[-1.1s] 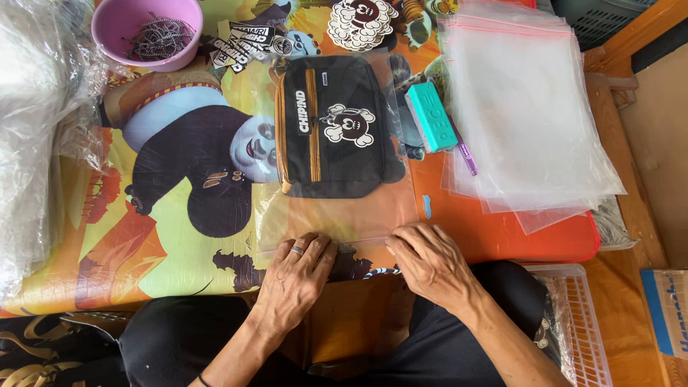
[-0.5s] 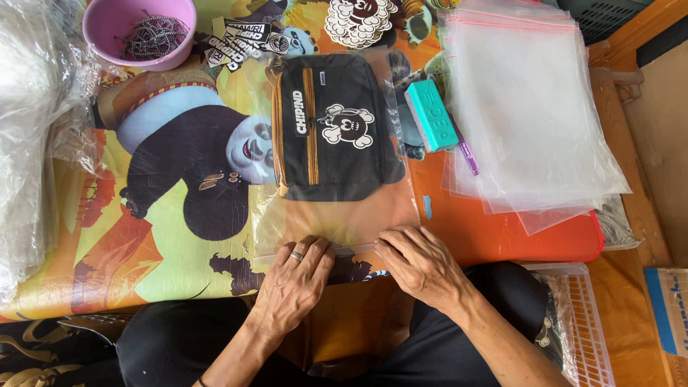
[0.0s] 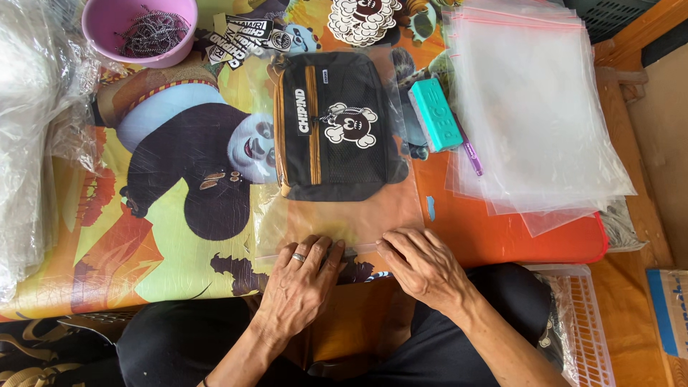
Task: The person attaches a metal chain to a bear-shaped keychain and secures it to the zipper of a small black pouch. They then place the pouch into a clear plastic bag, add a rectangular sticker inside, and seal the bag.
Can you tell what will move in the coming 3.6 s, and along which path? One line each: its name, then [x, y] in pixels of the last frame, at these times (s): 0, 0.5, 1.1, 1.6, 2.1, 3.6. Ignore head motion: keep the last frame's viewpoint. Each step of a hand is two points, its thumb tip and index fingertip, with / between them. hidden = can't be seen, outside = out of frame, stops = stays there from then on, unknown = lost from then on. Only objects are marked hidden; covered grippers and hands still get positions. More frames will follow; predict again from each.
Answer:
left hand: [341, 266]/[340, 242] [349, 263]/[340, 245] [366, 248]/[371, 239] [367, 246]/[370, 240] [368, 247]/[371, 240] [291, 259]/[300, 245]
right hand: [390, 247]/[381, 242] [428, 235]/[419, 232] [431, 232]/[423, 232] [414, 236]/[409, 233] [404, 237]/[395, 232] [396, 238]/[388, 239]

